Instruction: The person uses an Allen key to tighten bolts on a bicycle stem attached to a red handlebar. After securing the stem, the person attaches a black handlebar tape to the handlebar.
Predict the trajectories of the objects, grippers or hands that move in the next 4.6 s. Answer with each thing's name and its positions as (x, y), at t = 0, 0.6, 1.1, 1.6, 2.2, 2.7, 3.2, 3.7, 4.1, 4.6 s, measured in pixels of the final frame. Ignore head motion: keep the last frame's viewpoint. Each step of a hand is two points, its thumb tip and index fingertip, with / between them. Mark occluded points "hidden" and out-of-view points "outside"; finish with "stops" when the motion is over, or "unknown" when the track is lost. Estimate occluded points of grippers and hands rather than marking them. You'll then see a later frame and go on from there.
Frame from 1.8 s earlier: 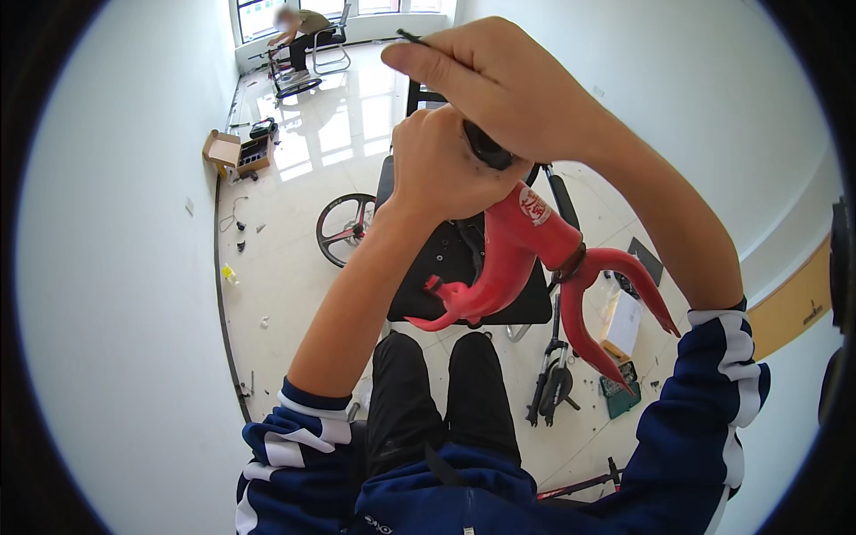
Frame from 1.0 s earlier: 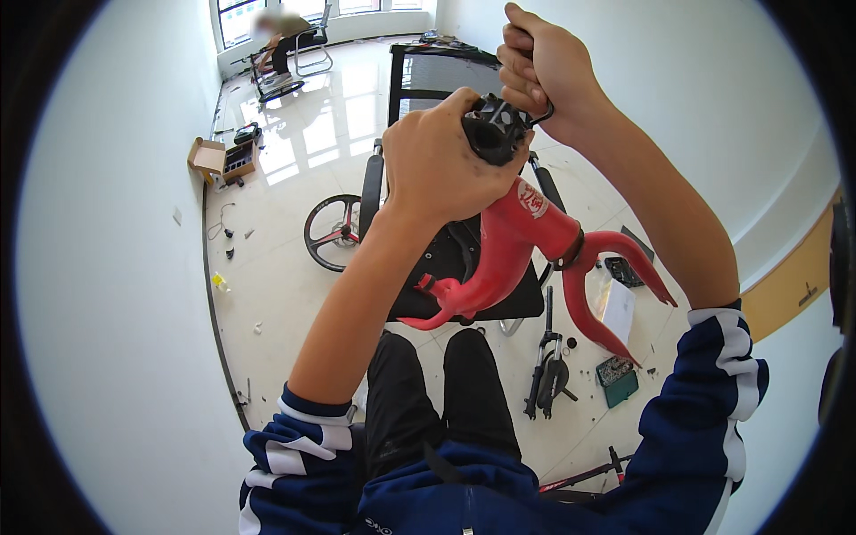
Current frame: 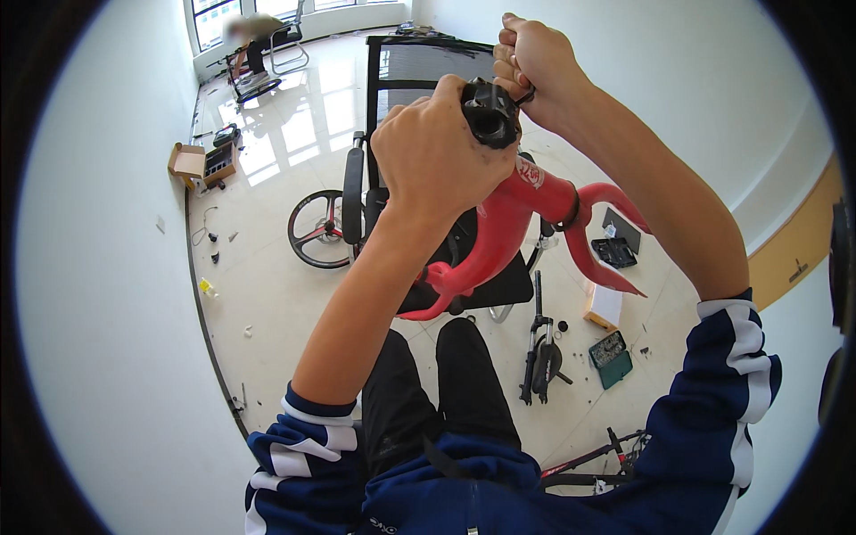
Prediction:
red bicycle frame with fork and black stem: (514, 195) (513, 193) (522, 208) (489, 199) (498, 200) (506, 206) stops
black Allen key: (530, 92) (523, 92) (524, 100) (525, 110) (509, 94) (477, 75) (482, 70) (477, 75) (469, 80) (484, 75)
left hand: (504, 125)/(464, 106) (509, 121)/(462, 112) (520, 140)/(490, 116) (489, 119)/(443, 105) (500, 124)/(454, 112) (508, 130)/(461, 119) (511, 128)/(466, 111) (500, 132)/(457, 116) (501, 136)/(457, 118) (510, 134)/(465, 119)
right hand: (505, 14)/(502, 39) (468, 20)/(482, 55) (405, 70)/(436, 76) (555, 165)/(545, 155) (524, 101)/(522, 101) (486, 73)/(484, 75) (495, 70)/(482, 68) (487, 78)/(471, 65) (482, 81)/(469, 76) (471, 61)/(480, 83)

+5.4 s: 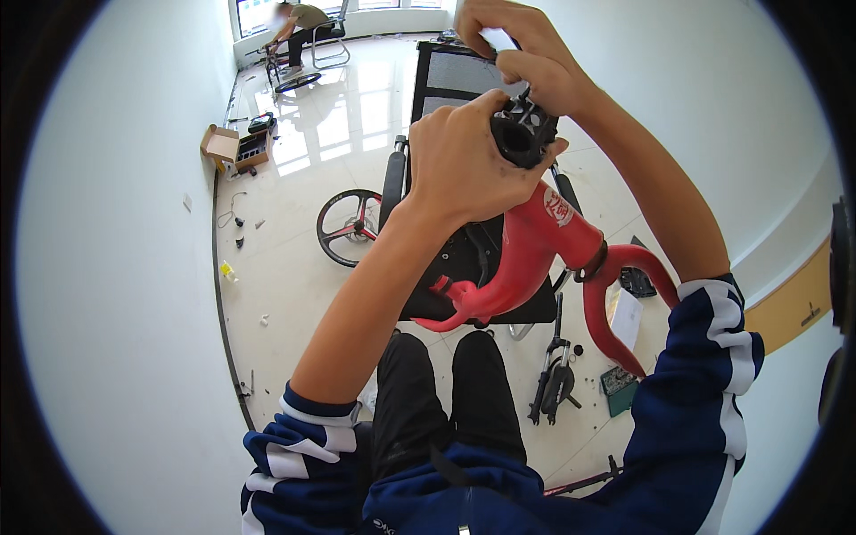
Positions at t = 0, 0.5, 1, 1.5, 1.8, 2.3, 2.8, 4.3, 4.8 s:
red bicycle frame with fork and black stem: (539, 230) (543, 227) (557, 230) (555, 228) (554, 230) (554, 232) (554, 233) (560, 236) (556, 228)
black Allen key: (519, 67) (500, 64) (539, 78) (578, 96) (577, 100) (575, 105) (573, 111) hidden hidden
left hand: (555, 154)/(509, 126) (553, 146)/(512, 129) (561, 155)/(539, 148) (574, 150)/(527, 132) (574, 154)/(527, 138) (572, 156)/(528, 138) (575, 158)/(529, 141) (579, 166)/(545, 126) (571, 152)/(534, 139)
right hand: (494, 60)/(476, 44) (372, 29)/(389, 58) (500, 141)/(523, 138) outside/(604, 30) outside/(563, 34) (495, 2)/(542, 41) outside/(545, 32) (443, 2)/(526, 55) (435, 0)/(482, 56)

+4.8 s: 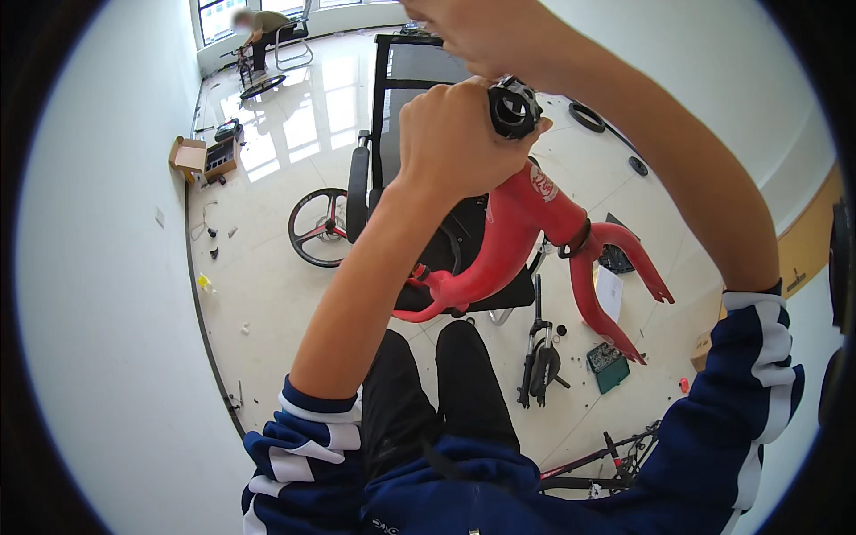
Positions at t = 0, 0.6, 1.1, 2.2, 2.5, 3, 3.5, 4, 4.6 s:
red bicycle frame with fork and black stem: (523, 207) (507, 202) (507, 196) (502, 166) (504, 155) (509, 146) (522, 168) (518, 180) (501, 178)
black Allen key: hidden hidden (524, 77) (481, 41) (470, 28) (488, 32) (519, 75) (546, 28) (541, 46)
left hand: (534, 128)/(494, 117) (502, 121)/(475, 102) (516, 118)/(478, 107) (511, 92)/(462, 95) (505, 86)/(464, 86) (496, 87)/(467, 91) (515, 100)/(483, 91) (521, 104)/(478, 94) (498, 99)/(451, 94)
right hand: outside/(429, 35) (472, 178)/(471, 157) (531, 86)/(516, 77) (466, 16)/(456, 7) (466, 19)/(447, 6) (477, 44)/(463, 20) (521, 74)/(510, 67) (563, 61)/(556, 53) (570, 22)/(560, 26)

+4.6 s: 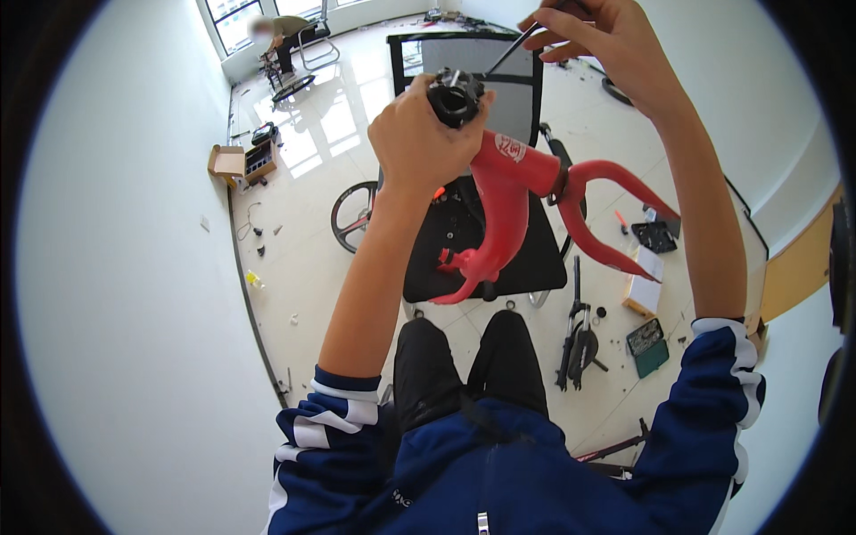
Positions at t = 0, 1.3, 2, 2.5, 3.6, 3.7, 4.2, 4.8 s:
red bicycle frame with fork and black stem: (503, 174) (520, 202) (489, 186) (495, 183) (506, 181) (506, 180) (512, 171) (495, 153)
black Allen key: (519, 43) (553, 75) (495, 48) (502, 47) (491, 32) (492, 35) (486, 26) (479, 33)
left hand: (491, 100)/(448, 100) (516, 130)/(471, 110) (473, 112)/(436, 108) (478, 107)/(444, 108) (496, 106)/(454, 105) (496, 107)/(454, 106) (496, 103)/(456, 103) (467, 87)/(430, 100)
right hand: (541, 14)/(535, 18) (572, 56)/(563, 51) (503, 40)/(496, 34) (502, 38)/(514, 33) (488, 43)/(483, 34) (490, 43)/(483, 34) (484, 42)/(486, 35) (474, 37)/(458, 27)

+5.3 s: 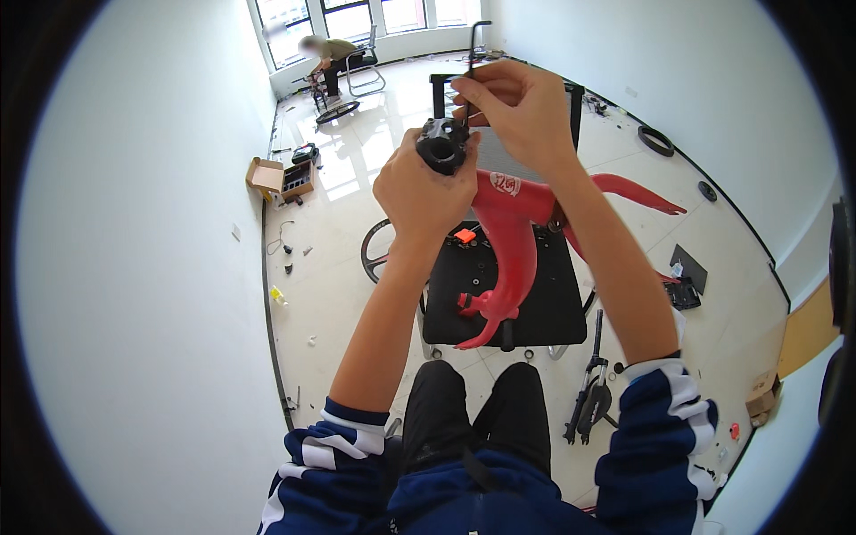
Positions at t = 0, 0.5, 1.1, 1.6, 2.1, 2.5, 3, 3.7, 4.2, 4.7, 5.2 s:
red bicycle frame with fork and black stem: (504, 209) (488, 202) (508, 202) (522, 200) (509, 199) (494, 205) stops
black Allen key: (471, 70) (464, 68) (503, 70) (526, 75) (515, 78) (495, 81) (474, 70) (487, 71) (488, 75) (488, 77) (480, 64)
left hand: (476, 140)/(443, 147) (467, 133)/(435, 144) (493, 132)/(456, 142) (501, 132)/(465, 140) (485, 130)/(453, 143) (468, 134)/(437, 151) stops
right hand: (462, 87)/(464, 82) (455, 85)/(455, 82) (483, 88)/(480, 81) (512, 88)/(497, 63) (499, 90)/(489, 76) (470, 101)/(474, 93) (462, 93)/(450, 74) (479, 90)/(462, 70) (469, 102)/(467, 98) (466, 101)/(470, 94) (463, 97)/(466, 93)

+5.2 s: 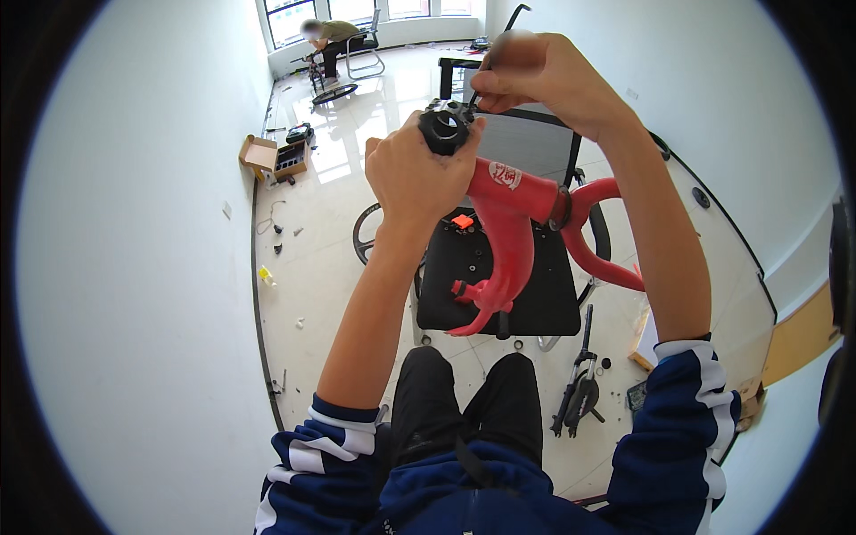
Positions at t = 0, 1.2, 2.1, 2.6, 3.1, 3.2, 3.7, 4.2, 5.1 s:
black Allen key: (496, 51) (483, 50) (494, 57) (479, 50) (495, 56) (497, 57) (498, 57) (495, 50) (505, 54)
right hand: (478, 82)/(480, 79) (474, 86)/(477, 74) (475, 79)/(460, 52) (473, 76)/(474, 69) (485, 77)/(473, 66) (486, 75)/(470, 62) (481, 73)/(470, 56) (477, 63)/(492, 54) (502, 36)/(498, 24)

